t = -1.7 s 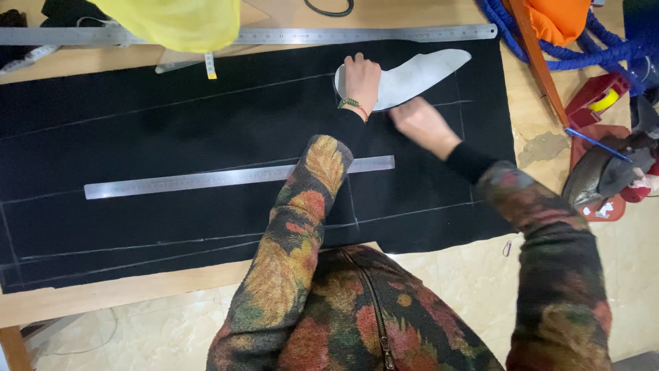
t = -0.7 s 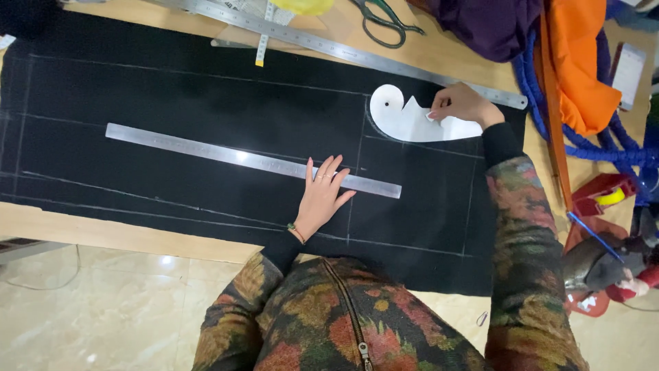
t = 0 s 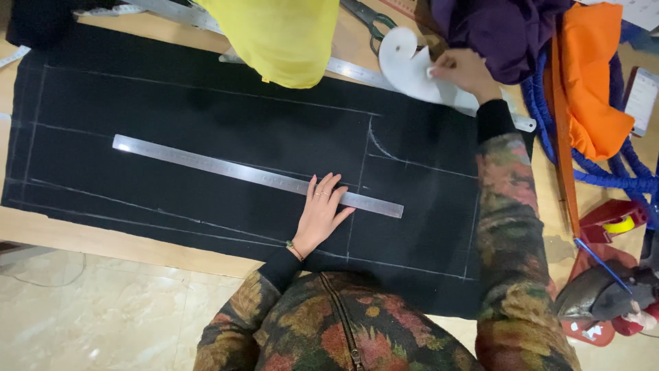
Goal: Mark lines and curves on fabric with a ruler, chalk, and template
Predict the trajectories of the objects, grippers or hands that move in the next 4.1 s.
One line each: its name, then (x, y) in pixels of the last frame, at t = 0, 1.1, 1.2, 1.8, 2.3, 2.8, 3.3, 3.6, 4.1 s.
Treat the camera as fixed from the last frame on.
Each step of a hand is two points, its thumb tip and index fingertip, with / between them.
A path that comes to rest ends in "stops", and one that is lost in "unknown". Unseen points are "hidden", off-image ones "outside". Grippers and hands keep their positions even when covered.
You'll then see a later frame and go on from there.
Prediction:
clear straight ruler: (257, 176) (324, 170) (332, 161) (336, 148) (335, 146) (336, 146) (338, 146) (339, 146) (333, 145)
white tailor's chalk: (430, 72) (473, 250) (472, 252) (480, 212) (480, 204) (478, 184) (471, 180) (472, 181) (482, 201)
left hand: (352, 205)/(344, 188) (378, 186)/(386, 176) (389, 178)/(397, 169) (395, 167)/(403, 157) stops
right hand: (429, 74)/(434, 72) (479, 248)/(476, 245) (480, 249)/(478, 245) (481, 209)/(486, 208) (481, 202)/(488, 198) (479, 183)/(483, 179) (470, 180)/(474, 176) (472, 178)/(473, 176) (483, 203)/(483, 199)

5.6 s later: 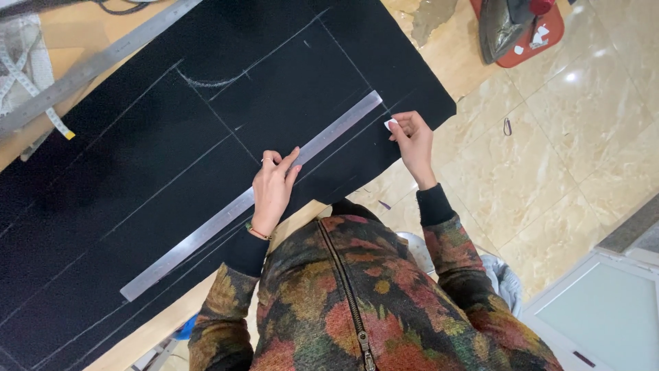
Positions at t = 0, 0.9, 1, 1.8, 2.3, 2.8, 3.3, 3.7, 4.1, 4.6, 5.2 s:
clear straight ruler: (251, 196) (254, 195) (253, 196) (254, 197) (253, 194) (286, 113) (340, 99) (340, 100) (339, 99) (341, 103) (344, 111)
white tailor's chalk: (390, 125) (370, 117) (369, 117) (366, 117) (394, 110) (362, 193) (394, 183) (396, 179) (392, 176) (398, 137) (302, 38)
left hand: (299, 168)/(298, 153) (298, 167)/(298, 153) (298, 167)/(297, 153) (299, 169)/(297, 153) (299, 167)/(298, 151) (160, 3)/(160, 1) (331, 91)/(301, 55) (331, 90)/(306, 52) (331, 87)/(306, 50) (332, 88)/(305, 50) (331, 93)/(302, 56)
right hand: (390, 122)/(393, 115) (369, 118)/(369, 112) (369, 116)/(369, 111) (364, 119)/(363, 118) (394, 112)/(392, 104) (366, 186)/(368, 189) (395, 180)/(395, 183) (398, 176)/(397, 180) (394, 175)/(394, 178) (403, 135)/(404, 139) (301, 32)/(304, 35)

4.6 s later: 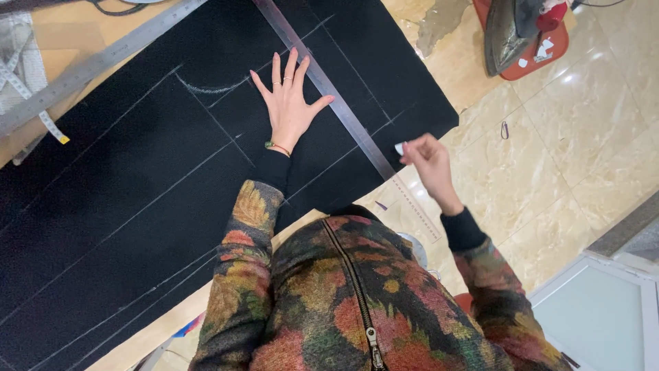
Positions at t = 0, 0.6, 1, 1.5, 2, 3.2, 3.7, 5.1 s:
clear straight ruler: (343, 111) (345, 119) (347, 119) (348, 118) (344, 109) (345, 110) (342, 108) (349, 88)
white tailor's chalk: (399, 148) (305, 43) (343, 99) (413, 174) (391, 201) (401, 152) (334, 61) (404, 186)
left hand: (334, 95)/(308, 56) (333, 100)/(305, 63) (337, 102)/(307, 62) (340, 97)/(308, 60) (342, 98)/(303, 40) (339, 93)/(305, 34) (338, 93)/(309, 46) (337, 110)/(316, 79)
right hand: (404, 147)/(406, 150) (304, 37)/(306, 40) (339, 85)/(344, 94) (410, 174)/(410, 176) (393, 199)/(392, 202) (404, 152)/(402, 153) (334, 59)/(336, 58) (408, 181)/(405, 186)

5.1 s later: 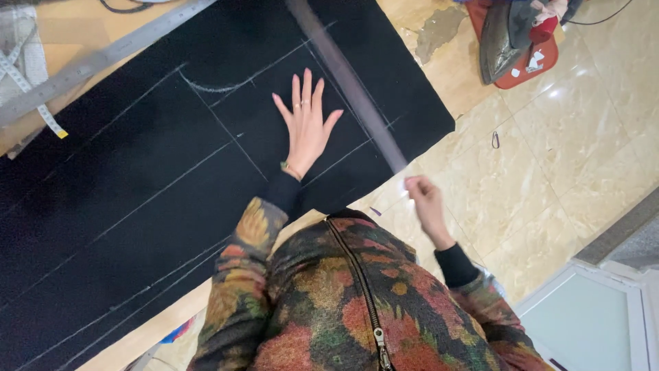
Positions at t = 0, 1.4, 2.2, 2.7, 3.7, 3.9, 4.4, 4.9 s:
clear straight ruler: (352, 91) (144, 213) (190, 160) (258, 122) (162, 170) (157, 197) (174, 206) (177, 205)
white tailor's chalk: (404, 188) (258, 216) (261, 188) (307, 164) (276, 184) (259, 198) (272, 190) (322, 152)
left hand: (341, 111)/(321, 81) (159, 298)/(120, 315) (219, 285)/(208, 276) (247, 237)/(244, 239) (214, 253)/(178, 247) (192, 274)/(154, 280) (214, 246)/(179, 237) (232, 246)/(215, 234)
right hand: (407, 182)/(405, 187) (256, 211)/(256, 212) (264, 181)/(264, 186) (308, 154)/(310, 159) (274, 177)/(276, 180) (257, 191)/(257, 192) (270, 185)/(276, 184) (321, 145)/(328, 146)

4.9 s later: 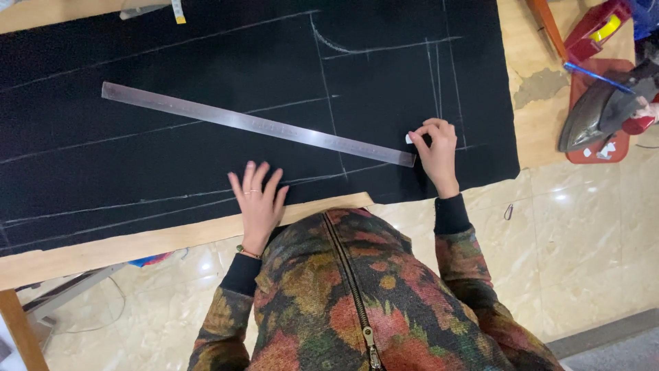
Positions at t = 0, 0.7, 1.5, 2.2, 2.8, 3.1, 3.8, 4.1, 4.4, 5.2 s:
white tailor's chalk: (409, 138) (400, 146) (376, 177) (335, 199) (306, 215) (305, 212) (305, 211) (304, 210) (303, 212) (311, 200)
left hand: (287, 187)/(280, 169) (293, 197)/(290, 183) (328, 202)/(328, 190) (312, 208)/(313, 198) (283, 224)/(263, 197) (279, 220)/(259, 197) (224, 221)/(220, 218) (220, 220)/(216, 218) (214, 210)/(212, 212) (289, 222)/(284, 204)
right hand: (412, 131)/(417, 135) (403, 142)/(404, 145) (373, 178)/(377, 176) (337, 200)/(340, 198) (306, 215)/(310, 211) (305, 213)/(310, 209) (305, 211)/(309, 208) (304, 210)/(309, 207) (304, 211)/(308, 208) (310, 200)/(313, 199)

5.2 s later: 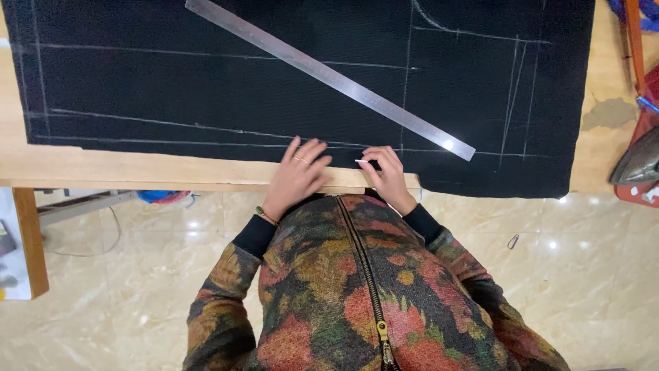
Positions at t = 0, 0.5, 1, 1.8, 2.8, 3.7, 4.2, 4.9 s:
white tailor's chalk: (360, 162) (371, 155) (367, 156) (384, 168) stops
left hand: (331, 179)/(332, 159) (342, 186)/(349, 158) (343, 185)/(343, 156) (344, 183)/(346, 151) (345, 185)/(346, 153) (343, 185)/(347, 153) (342, 185)/(344, 159) (345, 187)/(344, 160)
right hand: (360, 162)/(363, 161) (370, 155)/(373, 154) (366, 157)/(369, 157) (382, 167)/(386, 167) stops

